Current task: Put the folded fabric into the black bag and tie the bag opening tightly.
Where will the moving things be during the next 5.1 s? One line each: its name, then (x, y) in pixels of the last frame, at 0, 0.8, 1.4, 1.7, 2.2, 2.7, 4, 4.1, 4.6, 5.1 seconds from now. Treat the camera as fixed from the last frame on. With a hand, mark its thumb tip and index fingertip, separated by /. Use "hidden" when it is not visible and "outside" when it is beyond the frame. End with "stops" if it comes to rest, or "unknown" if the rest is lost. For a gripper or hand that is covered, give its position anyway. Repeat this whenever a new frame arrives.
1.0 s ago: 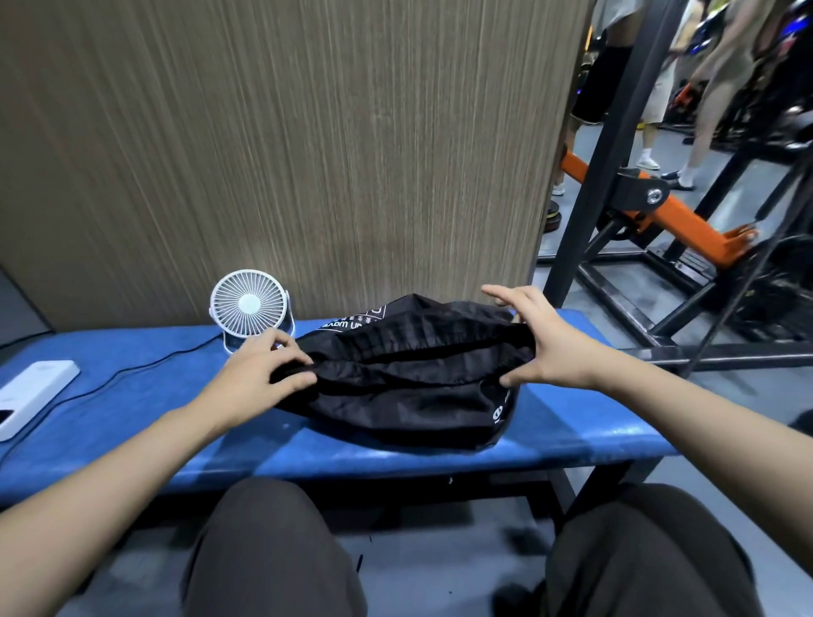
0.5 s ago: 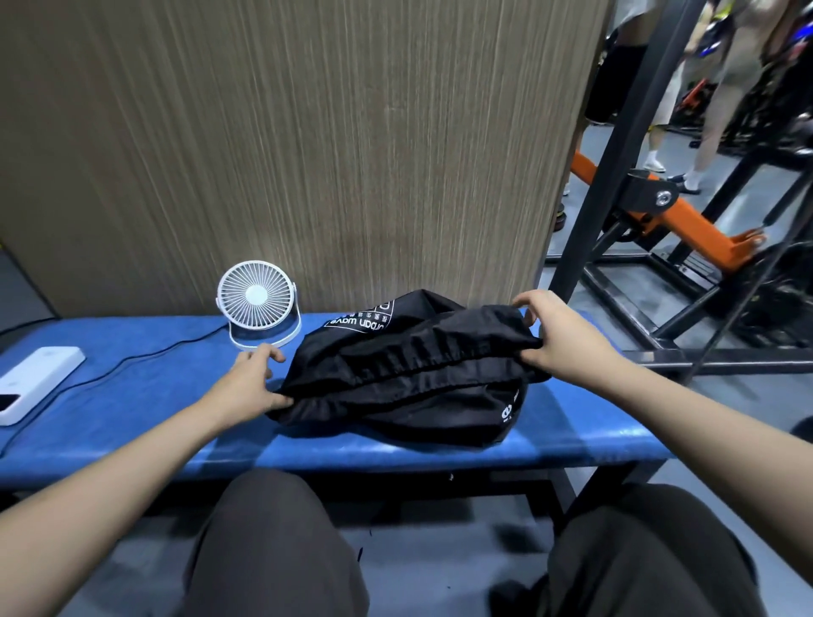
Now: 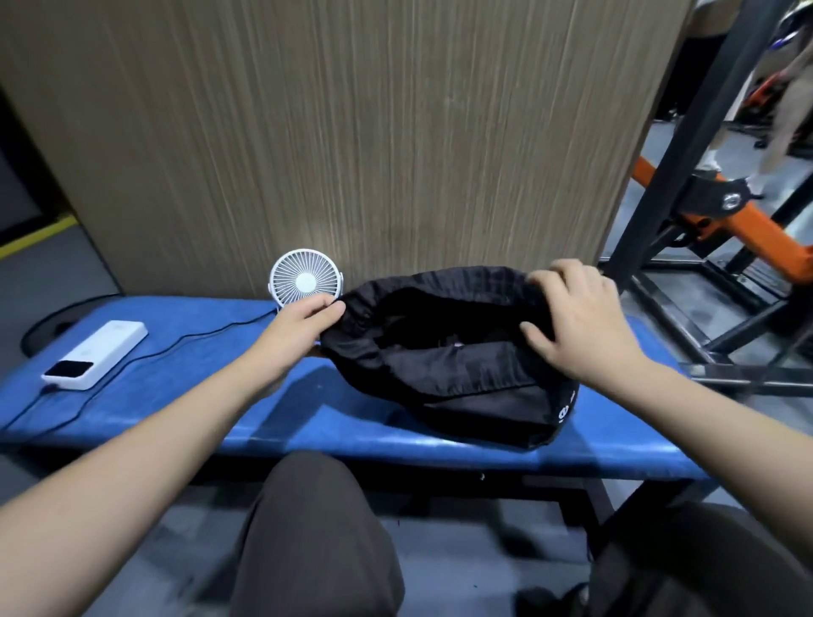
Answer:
black drawstring bag: (455, 352) (475, 344) (475, 349) (476, 350) (455, 377) (447, 378) (465, 383) (464, 382) (480, 377) (477, 378)
left hand: (342, 307)/(346, 321) (323, 297)/(345, 304) (309, 321)/(327, 308) (317, 320)/(332, 308) (320, 349)/(343, 324) (362, 325)/(354, 331) (242, 441)/(261, 402) (256, 434)/(282, 415) (212, 437)/(223, 417) (375, 414)/(366, 398)
right hand: (531, 325)/(540, 285) (360, 357)/(339, 304) (361, 356)/(355, 352) (359, 351)/(348, 339) (387, 317)/(375, 312) (350, 301)/(337, 295) (388, 356)/(383, 353) (396, 345)/(390, 346) (436, 328)/(424, 333) (425, 335)/(418, 338)

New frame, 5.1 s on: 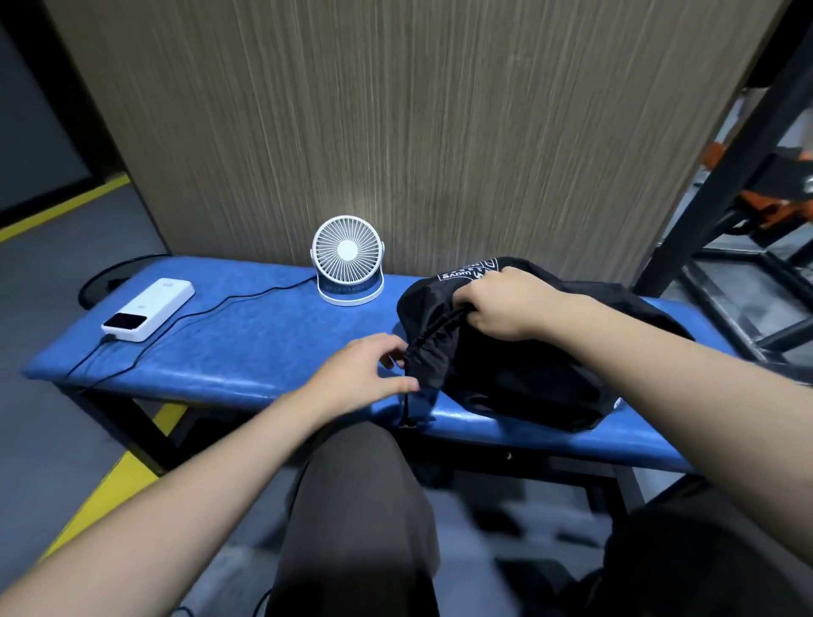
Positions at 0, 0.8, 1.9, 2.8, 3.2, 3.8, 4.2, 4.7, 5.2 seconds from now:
black drawstring bag: (527, 356) (538, 331) (519, 349) (532, 354) (523, 349) (521, 342) (508, 339) (602, 359) (700, 374)
left hand: (419, 385)/(410, 368) (376, 336)/(369, 333) (270, 329)/(255, 340) (431, 314)/(428, 324) (382, 310)/(391, 325) (460, 352)/(459, 276) (466, 349)/(453, 315) (558, 374)/(536, 316) (662, 385)/(621, 328)
right hand: (474, 308)/(466, 312) (378, 331)/(387, 318) (480, 303)/(491, 303) (479, 322)/(494, 326) (488, 317)/(498, 317) (531, 373)/(543, 282) (532, 365)/(535, 308) (645, 383)/(644, 341) (747, 403)/(746, 361)

